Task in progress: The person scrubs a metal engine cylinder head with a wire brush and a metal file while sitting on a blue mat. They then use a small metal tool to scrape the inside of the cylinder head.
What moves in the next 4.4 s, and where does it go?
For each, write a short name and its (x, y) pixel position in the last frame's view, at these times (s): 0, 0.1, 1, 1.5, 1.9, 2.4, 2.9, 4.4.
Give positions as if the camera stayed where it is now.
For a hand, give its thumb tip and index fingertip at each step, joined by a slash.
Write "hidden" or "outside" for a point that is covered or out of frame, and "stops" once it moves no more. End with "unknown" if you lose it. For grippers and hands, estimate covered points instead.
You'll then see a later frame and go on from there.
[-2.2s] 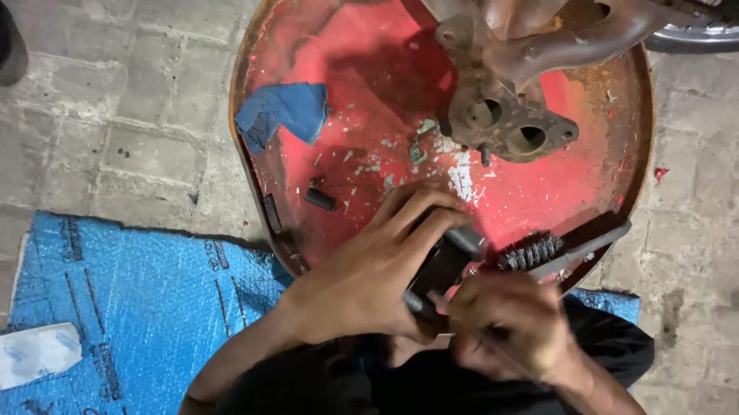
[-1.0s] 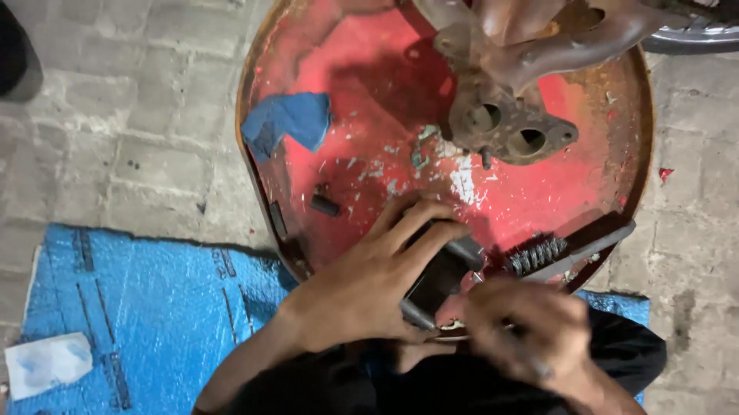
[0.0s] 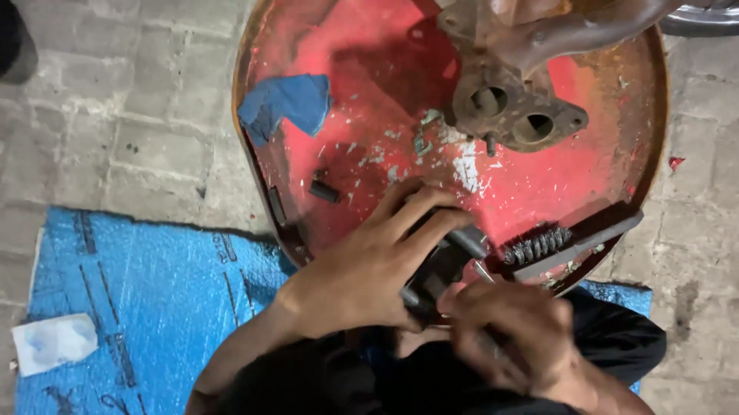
thin metal scraping tool: (485, 338) (511, 334) (519, 337) (507, 326) (514, 325) (503, 333) (490, 330) (500, 338)
left hand: (460, 340)/(474, 226) (459, 343)/(470, 232) (458, 343)/(471, 235) (459, 341)/(473, 228) (457, 341)/(471, 233) (443, 340)/(473, 227) (441, 328)/(473, 229) (460, 334)/(470, 230)
right hand: (458, 332)/(461, 332) (461, 292)/(472, 320) (480, 290)/(488, 309) (471, 289)/(489, 306) (471, 290)/(489, 305) (463, 304)/(474, 322) (461, 318)/(476, 314) (470, 324)/(471, 316)

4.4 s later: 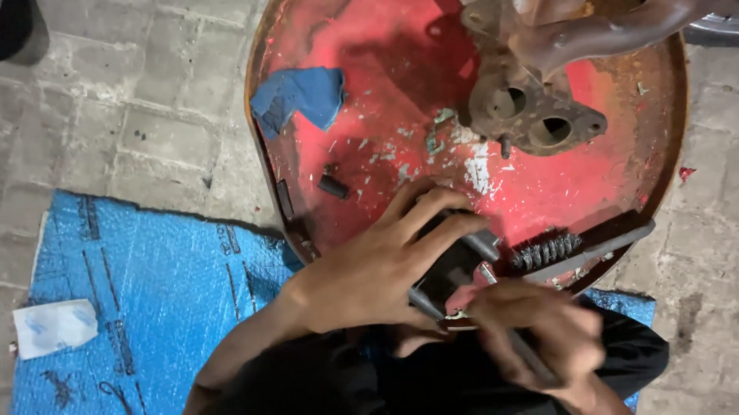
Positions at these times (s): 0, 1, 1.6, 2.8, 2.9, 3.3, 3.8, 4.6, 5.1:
finned metal engine cylinder head: (450, 269) (449, 267) (447, 268) (451, 269) (448, 269) (444, 258) (448, 247) (442, 250) (431, 258)
thin metal scraping tool: (513, 339) (487, 365) (503, 320) (552, 325) (562, 306) (630, 263) (567, 240) (598, 186) (598, 186)
wire brush with dark handle: (581, 252) (581, 252) (581, 252) (581, 252) (581, 252) (581, 252) (581, 252) (618, 295) (492, 227)
left hand: (471, 332)/(489, 228) (461, 328)/(486, 230) (461, 342)/(489, 224) (467, 346)/(496, 216) (455, 359)/(482, 185) (452, 333)/(466, 180) (460, 328)/(451, 178) (454, 322)/(437, 177) (457, 328)/(436, 187)
right hand: (482, 323)/(483, 315) (458, 341)/(459, 333) (472, 289)/(487, 285) (498, 281)/(514, 279) (515, 290)/(524, 279) (604, 245)/(596, 250) (564, 278)/(593, 231) (617, 287)/(559, 266) (486, 204)/(479, 197)

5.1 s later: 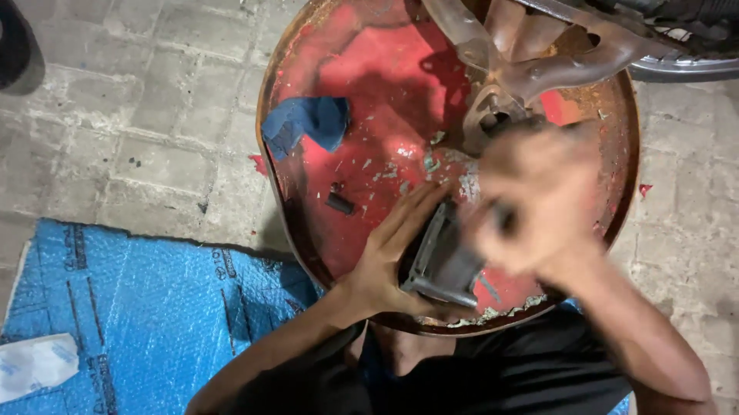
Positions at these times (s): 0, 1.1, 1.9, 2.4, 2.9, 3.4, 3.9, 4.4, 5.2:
finned metal engine cylinder head: (440, 259) (455, 268) (452, 269) (456, 275) (482, 278) (467, 261) (471, 267) (471, 264) (464, 252)
wire brush with dark handle: (508, 213) (549, 210) (566, 261) (571, 268) (665, 215) (628, 224) (634, 222) (646, 219) (571, 264)
left hand: (466, 322)/(442, 195) (456, 324)/(459, 211) (456, 323)/(473, 210) (454, 325)/(472, 215) (494, 339)/(504, 225) (500, 314)/(507, 225) (491, 326)/(520, 238) (495, 335)/(517, 235) (504, 301)/(478, 200)
right hand: (489, 207)/(480, 203) (532, 195)/(541, 216) (530, 249)/(529, 267) (544, 258)/(531, 264) (617, 202)/(627, 230) (581, 227)/(594, 250) (566, 254)/(571, 269) (553, 246)/(568, 263) (584, 261)/(569, 276)

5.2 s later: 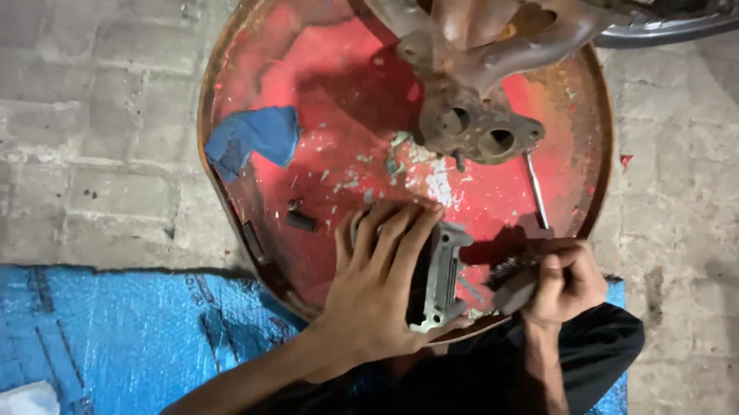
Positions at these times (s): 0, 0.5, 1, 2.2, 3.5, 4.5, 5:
finned metal engine cylinder head: (425, 271) (421, 267) (427, 277) (419, 265) (396, 204) (379, 166) (386, 178)
wire brush with dark handle: (535, 280) (524, 281) (529, 286) (520, 289) stops
left hand: (472, 320)/(434, 212) (466, 316)/(424, 205) (459, 319)/(419, 216) (444, 326)/(385, 214) (364, 270)/(385, 169) (408, 174)/(385, 112) (412, 189)/(367, 141)
right hand: (559, 258)/(546, 274) (539, 250)/(523, 265) (537, 254)/(527, 273) (526, 253)/(527, 277) (519, 254)/(522, 278) (515, 250)/(518, 273) (517, 248)/(518, 273)

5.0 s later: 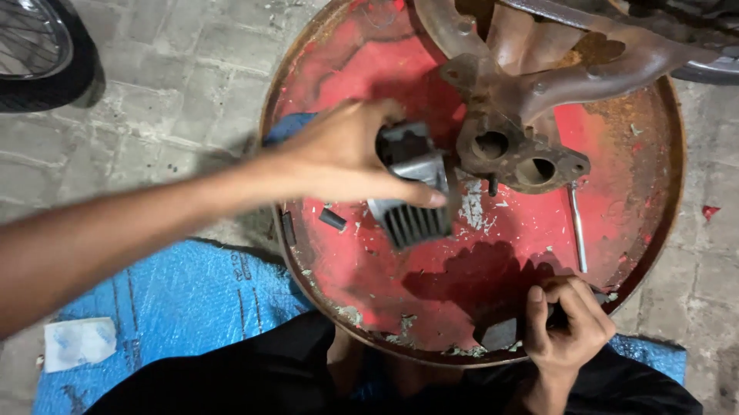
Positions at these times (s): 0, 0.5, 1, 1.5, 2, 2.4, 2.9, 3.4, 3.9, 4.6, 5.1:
finned metal engine cylinder head: (411, 188) (381, 210) (336, 217) (352, 228) (412, 271) (415, 269) (414, 272) (413, 276) (399, 279) (415, 284) (426, 277)
wire brush with dark handle: (533, 324) (531, 325) (529, 320) (527, 314) (569, 310) (497, 243) (513, 213) (475, 231) (428, 268) (448, 227) (461, 208)
left hand: (432, 202)/(401, 152) (363, 197)/(342, 193) (317, 252)/(296, 178) (372, 285)/(330, 194) (428, 330)/(369, 245) (424, 332)/(388, 249) (418, 333)/(404, 229) (416, 333)/(407, 234) (402, 308)/(396, 232) (404, 298)/(407, 234) (419, 323)/(394, 228)
right hand: (543, 281)/(541, 307) (544, 284)/(544, 314) (529, 279)/(532, 314) (528, 280)/(531, 314) (570, 266)/(581, 305) (496, 227)/(508, 238) (470, 236)/(494, 233) (445, 234)/(455, 245) (412, 244)/(430, 253) (432, 211)/(448, 223) (442, 216)/(454, 228)

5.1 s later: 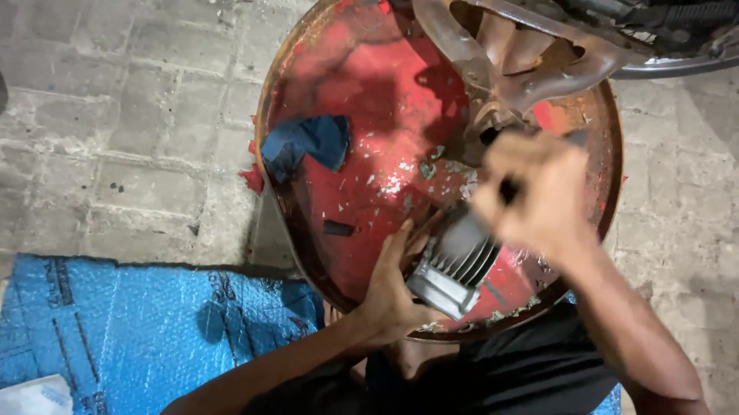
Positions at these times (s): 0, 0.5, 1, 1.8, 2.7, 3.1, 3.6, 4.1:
finned metal engine cylinder head: (453, 263) (455, 268) (445, 272) (454, 251) (463, 246) (464, 254) (480, 269) (478, 267)
wire brush with dark handle: (508, 194) (518, 200) (487, 238) (553, 250) (499, 198) (508, 215) (525, 209) (511, 253)
left hand: (455, 305)/(411, 222) (457, 316)/(418, 222) (453, 286)/(427, 226) (462, 301)/(420, 218) (422, 233)/(442, 227) (422, 243)/(449, 222) (442, 243)/(462, 237) (451, 246)/(468, 239)
right hand: (488, 203)/(506, 212) (494, 204)/(508, 217) (459, 232)/(472, 245) (508, 242)/(520, 253) (478, 207)/(484, 202) (485, 232)/(485, 226) (507, 226)/(518, 232) (489, 246)/(497, 255)

